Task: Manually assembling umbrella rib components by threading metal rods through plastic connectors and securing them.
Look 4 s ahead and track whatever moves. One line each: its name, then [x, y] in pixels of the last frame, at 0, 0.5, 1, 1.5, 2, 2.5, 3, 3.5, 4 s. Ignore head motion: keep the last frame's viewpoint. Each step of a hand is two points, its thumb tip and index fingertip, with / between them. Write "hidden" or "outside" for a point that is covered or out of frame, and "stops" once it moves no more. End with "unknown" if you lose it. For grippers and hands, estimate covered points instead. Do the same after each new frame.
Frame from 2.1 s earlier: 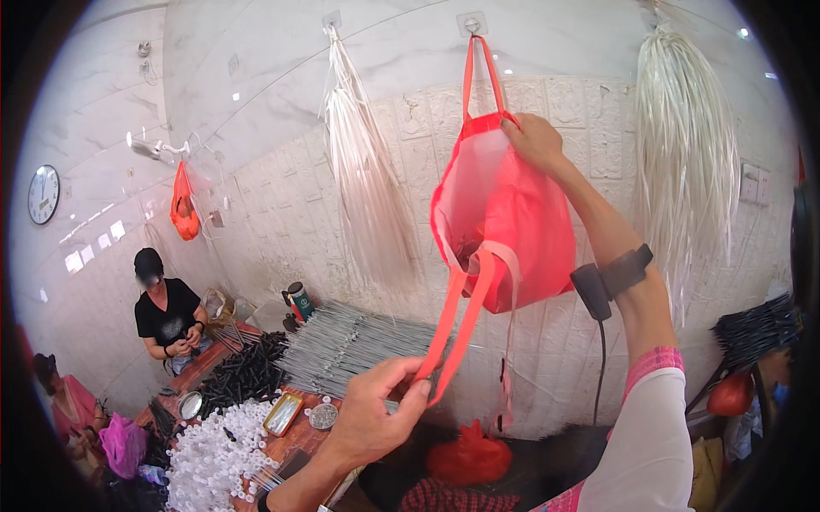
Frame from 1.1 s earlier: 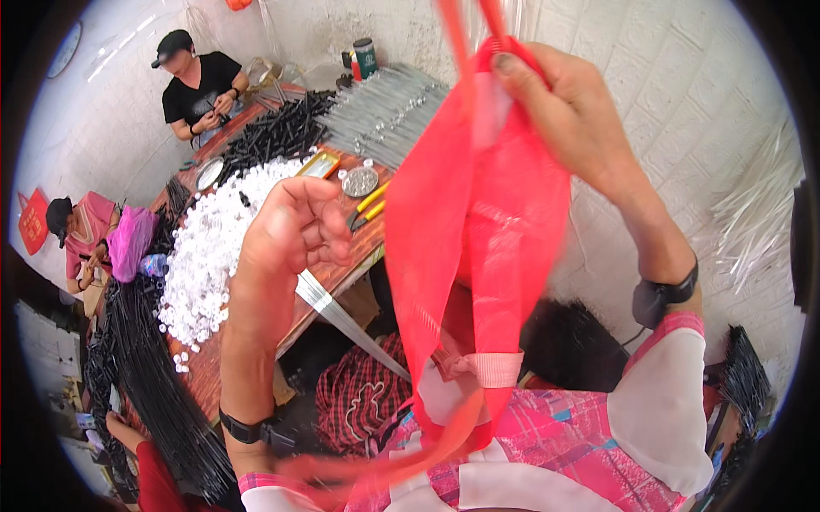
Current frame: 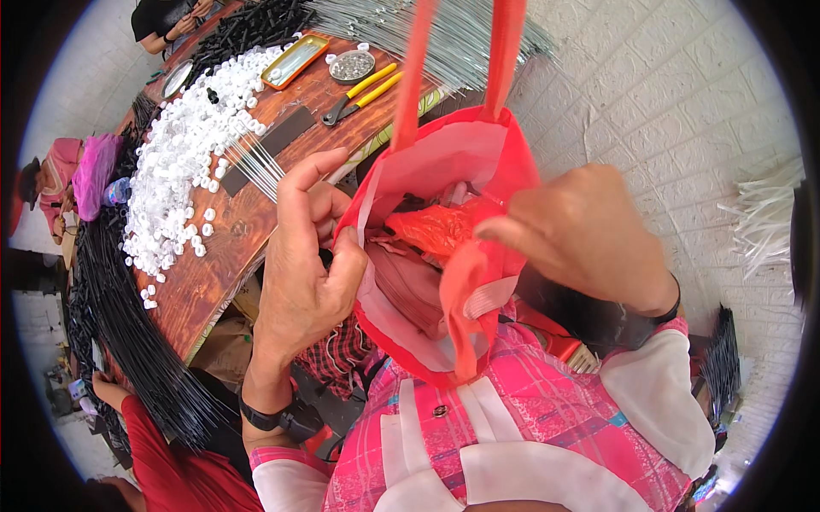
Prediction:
red tote bag: [438, 243] [428, 267] [426, 257] [418, 264] [423, 259] [422, 257] [422, 250] [429, 250] [427, 242]
black-framed eyeglasses: hidden hidden hidden hidden hidden hidden hidden [400, 271] [730, 77]
left hand: [343, 233]/[329, 155] [325, 243]/[321, 159] [348, 235]/[349, 149] [333, 235]/[342, 145] [350, 240]/[362, 149] [353, 234]/[370, 147] [349, 232]/[368, 152] [332, 219]/[344, 156] [327, 213]/[342, 160]
right hand: [490, 231]/[526, 213] [505, 316]/[497, 311] [462, 315]/[460, 279] [473, 286]/[471, 256] [469, 235]/[466, 209] [510, 234]/[499, 207] [474, 272]/[455, 240] [526, 233]/[514, 223] [654, 72]/[634, 66]

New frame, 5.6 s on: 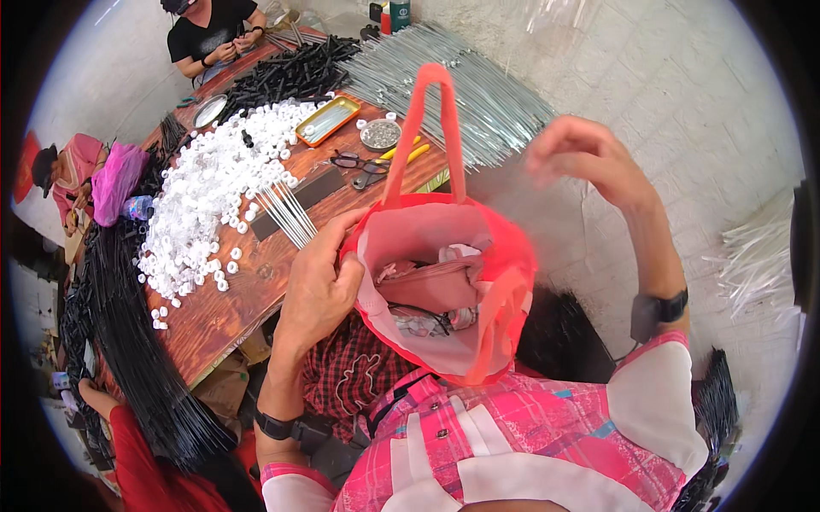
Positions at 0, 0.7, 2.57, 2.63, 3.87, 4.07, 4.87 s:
red tote bag: [439, 284] [452, 273] [709, 60] [707, 59] [682, 61] stops
left hand: [351, 258]/[363, 215] [358, 265]/[379, 215] [433, 271]/[438, 261] [429, 291]/[433, 279] [433, 340]/[428, 332] [432, 334]/[434, 322] [344, 294]/[351, 286]
right hand: [558, 166]/[536, 151] [534, 165]/[530, 137] unknown

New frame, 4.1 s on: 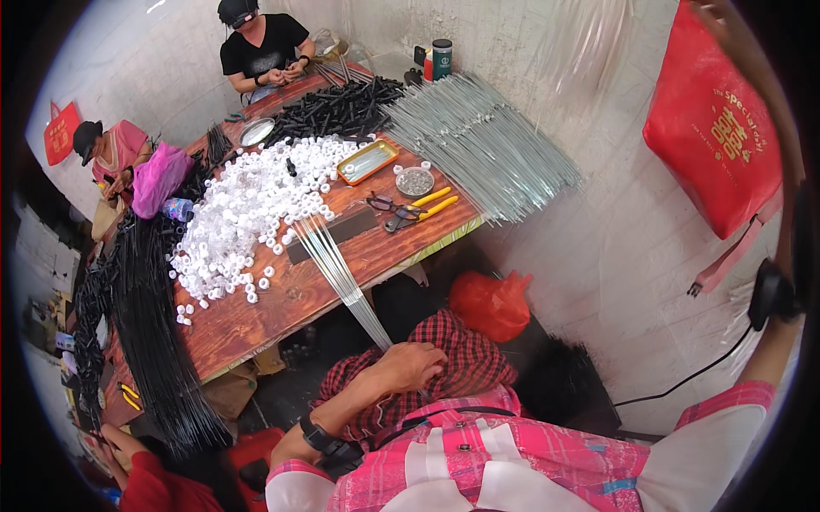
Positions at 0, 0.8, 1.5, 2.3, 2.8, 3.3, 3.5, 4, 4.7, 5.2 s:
black-framed eyeglasses: [391, 207] [374, 203] [334, 277] [346, 278] [325, 298] [328, 451] [487, 451] hidden hidden hidden
left hand: [433, 372]/[437, 361] [355, 327]/[362, 321] [329, 273]/[339, 268] [339, 303]/[341, 296] [238, 358]/[252, 367] outside outside [130, 493]/[141, 503] [249, 265]/[258, 260] [245, 334]/[250, 328]
right hand: [643, 13]/outside [394, 213]/[405, 208] [341, 266]/[349, 277] [347, 258]/[342, 250] [397, 252]/[385, 254] [543, 411]/[547, 430] [608, 386]/[622, 402] [562, 388]/[573, 398] [334, 407]/[323, 400] [388, 413]/[381, 411]

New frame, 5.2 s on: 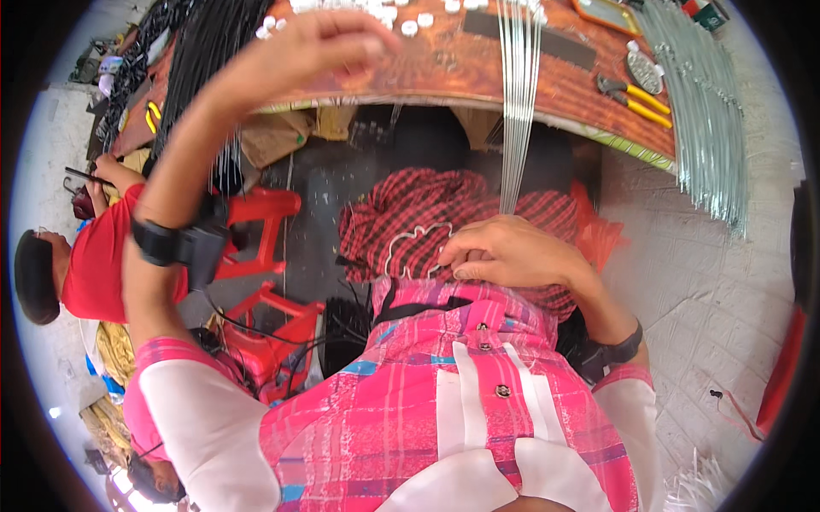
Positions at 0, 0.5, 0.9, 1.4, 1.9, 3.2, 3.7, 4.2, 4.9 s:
bundle of metal umbrella ribs: [518, 109] [518, 109] [518, 109] [518, 109] [526, 120] [540, 130] [541, 108] [551, 129] [672, 177]
left hand: [377, 58]/[387, 57] [313, 232]/[318, 219] [360, 343]/[361, 335] [407, 268]/[406, 273] [491, 113]/[493, 121] [526, 81]/[540, 88] [503, 188]/[540, 138] [491, 173]/[501, 172] [404, 214]/[406, 205]
right hand: [465, 271]/[455, 261] [460, 273]/[445, 254] [459, 276]/[446, 259] [515, 211]/[502, 199] [505, 167]/[485, 168] [528, 138]/[498, 147] [519, 152]/[489, 161] [519, 168]/[493, 176] [644, 163]/[591, 161]

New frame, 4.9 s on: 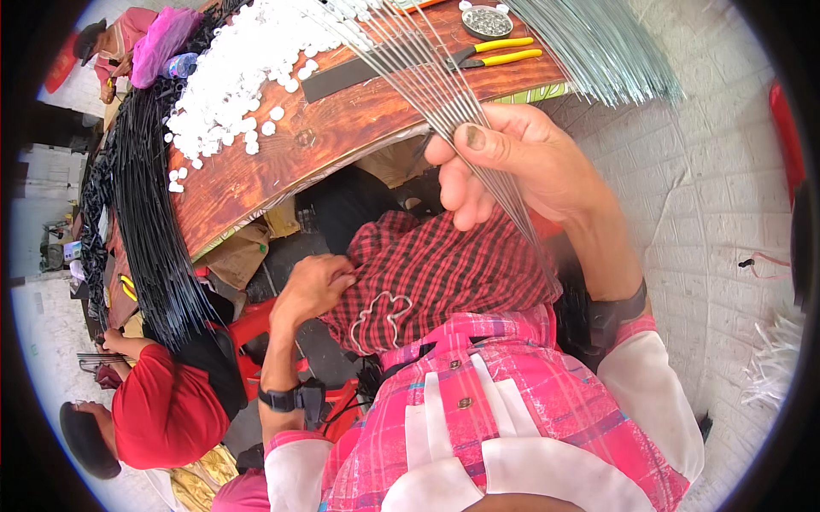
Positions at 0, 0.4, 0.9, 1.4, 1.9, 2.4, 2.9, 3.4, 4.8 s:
bundle of metal umbrella ribs: [459, 125] [407, 111] [296, 126] [350, 124] [373, 126] [376, 121] [382, 124] [371, 104] [364, 90]
left hand: [356, 277]/[355, 269] [363, 247]/[337, 192] [381, 133]/[388, 81] [368, 86]/[369, 68] [351, 110]/[381, 76] [404, 155]/[409, 97] [401, 153]/[413, 104] [401, 153]/[411, 106] [373, 138]/[382, 111]
right hand: [468, 122]/[434, 154] [419, 140]/[392, 170] [320, 172]/[309, 198] [374, 164]/[364, 170] [400, 173]/[394, 178] [395, 161]/[392, 161] [401, 160]/[392, 140] [422, 156]/[414, 128] [389, 155]/[376, 136]

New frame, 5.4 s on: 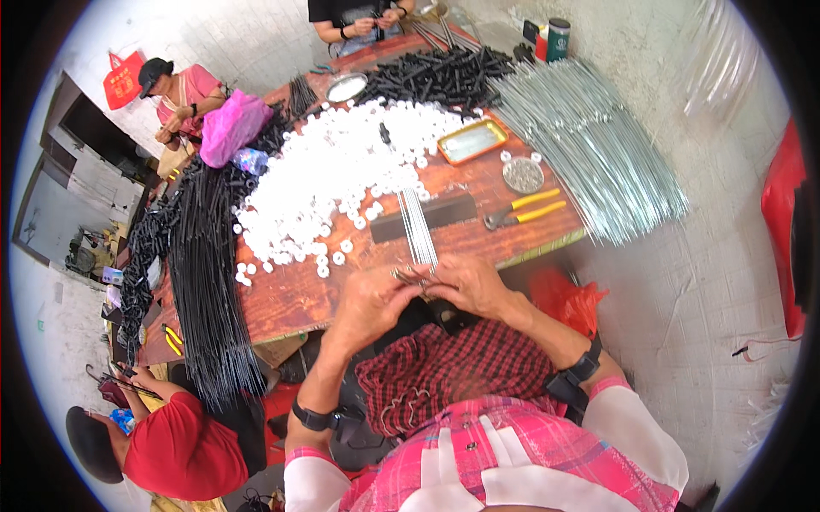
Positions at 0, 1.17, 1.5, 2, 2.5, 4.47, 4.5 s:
left hand: [418, 290]/[424, 268] [405, 288]/[407, 278] [396, 289]/[402, 270] [407, 286]/[411, 273] [409, 284]/[409, 275] [414, 277]/[416, 266] [414, 277]/[415, 266]

